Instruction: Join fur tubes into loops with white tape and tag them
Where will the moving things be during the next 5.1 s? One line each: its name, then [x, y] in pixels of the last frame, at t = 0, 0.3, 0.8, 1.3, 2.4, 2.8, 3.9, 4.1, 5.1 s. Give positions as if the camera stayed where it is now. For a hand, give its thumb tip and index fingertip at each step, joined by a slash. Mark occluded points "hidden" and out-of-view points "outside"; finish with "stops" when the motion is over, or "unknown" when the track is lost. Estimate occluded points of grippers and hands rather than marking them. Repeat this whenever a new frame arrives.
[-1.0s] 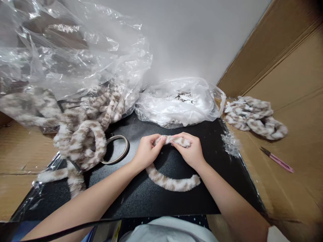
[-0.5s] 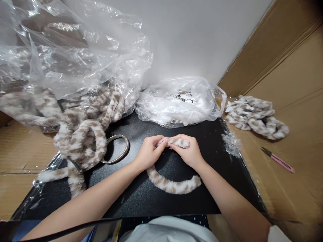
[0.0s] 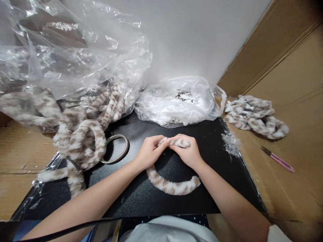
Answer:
brown and white spotted fur tube on a headband: [151, 173] [150, 174] [150, 149] [158, 148] [163, 152] [162, 153] [160, 154] stops
left hand: [171, 141]/[166, 150] [172, 140]/[174, 140] [166, 137]/[160, 145] [168, 143]/[160, 152] [177, 144]/[176, 150] [174, 141]/[171, 150] [173, 141]/[167, 151] [172, 139]/[166, 149] [171, 142]/[168, 152]
right hand: [168, 145]/[168, 143] [169, 145]/[171, 143] [184, 131]/[187, 130] [196, 122]/[199, 122] [177, 142]/[179, 138] [179, 136]/[180, 134] [170, 144]/[167, 141] [170, 145]/[168, 135] [171, 144]/[170, 143]

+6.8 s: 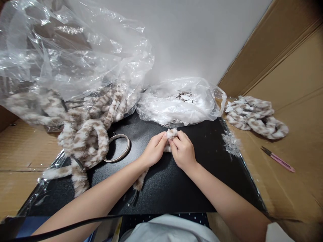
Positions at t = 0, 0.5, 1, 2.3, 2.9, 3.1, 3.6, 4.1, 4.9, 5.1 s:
brown and white spotted fur tube on a headband: [160, 151] [160, 151] [160, 151] [157, 132] [165, 126] [166, 129] [160, 129] [155, 128] stops
left hand: [170, 135]/[171, 142] [169, 135]/[169, 143] [172, 138]/[175, 136] [162, 133]/[159, 138] [140, 133]/[134, 140] [152, 134]/[153, 122] [178, 136]/[174, 145] [175, 139]/[171, 147] [174, 135]/[173, 144] [174, 136]/[171, 145]
right hand: [171, 139]/[168, 145] [171, 140]/[168, 132] [174, 142]/[174, 142] [195, 130]/[197, 130] [216, 120]/[218, 122] [205, 124]/[207, 126] [184, 135]/[186, 131] [174, 139]/[175, 136] [175, 139]/[171, 141] [176, 137]/[175, 128]

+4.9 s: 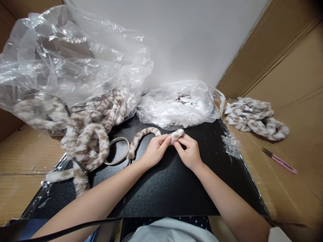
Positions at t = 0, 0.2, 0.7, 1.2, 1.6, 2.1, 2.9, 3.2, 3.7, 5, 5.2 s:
brown and white spotted fur tube on a headband: [153, 130] [153, 130] [154, 130] [153, 130] [154, 130] [154, 130] [154, 130] [154, 130] [162, 131] [154, 126] [154, 126]
left hand: [173, 138]/[173, 146] [173, 139]/[171, 148] [174, 141]/[172, 149] [174, 138]/[172, 147] [173, 139]/[171, 147] [173, 139]/[169, 149] [173, 138]/[172, 146] [174, 140]/[179, 136] [161, 133]/[162, 136] [172, 141]/[171, 148] [173, 141]/[171, 149]
right hand: [174, 141]/[170, 144] [175, 140]/[174, 131] [173, 142]/[173, 146] [173, 142]/[171, 148] [175, 141]/[173, 137] [173, 142]/[171, 144] [175, 140]/[174, 143] [177, 139]/[175, 143] [203, 125]/[203, 126] [174, 141]/[174, 142] [174, 141]/[172, 142]

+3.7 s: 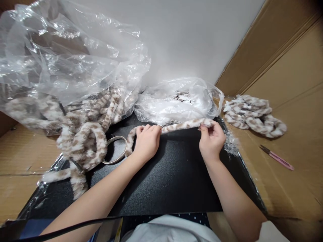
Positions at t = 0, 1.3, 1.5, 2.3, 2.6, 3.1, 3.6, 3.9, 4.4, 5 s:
brown and white spotted fur tube on a headband: [160, 129] [152, 124] stops
left hand: [160, 132]/[161, 135] [171, 139]/[170, 146] [172, 139]/[170, 147] [172, 137]/[171, 146] [171, 137]/[168, 148] [171, 135]/[173, 142] [171, 136]/[169, 148] [171, 135]/[174, 146] [172, 137]/[174, 146] [170, 137]/[169, 146]
right hand: [202, 123]/[202, 124] [173, 139]/[172, 140] [173, 139]/[171, 141] [173, 139]/[172, 140] [171, 140]/[171, 144] [171, 140]/[167, 133] [172, 139]/[171, 142] [171, 140]/[170, 144] [172, 138]/[170, 141] [177, 138]/[175, 139]

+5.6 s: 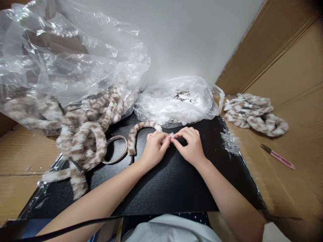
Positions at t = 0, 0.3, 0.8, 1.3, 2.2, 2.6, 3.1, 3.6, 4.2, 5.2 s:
left hand: [170, 137]/[170, 145] [171, 138]/[172, 143] [170, 139]/[173, 140] [169, 138]/[173, 139] [166, 133]/[159, 144] [174, 144]/[176, 139] [171, 141]/[173, 140] [170, 139]/[173, 138] [171, 139]/[169, 146] [168, 136]/[164, 144]
right hand: [173, 138]/[175, 140] [173, 140]/[175, 142] [172, 140]/[175, 144] [174, 139]/[173, 141] [179, 139]/[181, 140] [175, 140]/[179, 142] [175, 137]/[177, 143] [174, 137]/[176, 144] [175, 137]/[179, 147] [194, 123]/[193, 130]

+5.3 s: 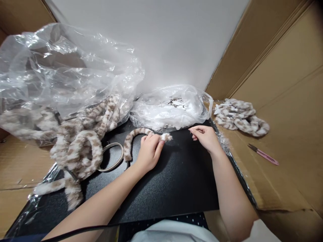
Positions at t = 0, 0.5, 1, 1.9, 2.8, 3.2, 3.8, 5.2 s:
brown and white spotted fur tube on a headband: [147, 132] [147, 132] [147, 132] [147, 132] [145, 136] [140, 135] stops
left hand: [163, 141]/[159, 149] [162, 139]/[158, 148] [164, 142]/[162, 148] [167, 144]/[165, 152] [162, 140]/[160, 148] [153, 135]/[155, 141] [156, 137]/[158, 143] [158, 138]/[159, 144]
right hand: [189, 128]/[189, 132] [206, 131]/[204, 131] [177, 139]/[174, 134] [169, 141]/[166, 141] [183, 133]/[172, 130] [163, 157]/[166, 138] [164, 157]/[167, 138] [209, 133]/[201, 130]

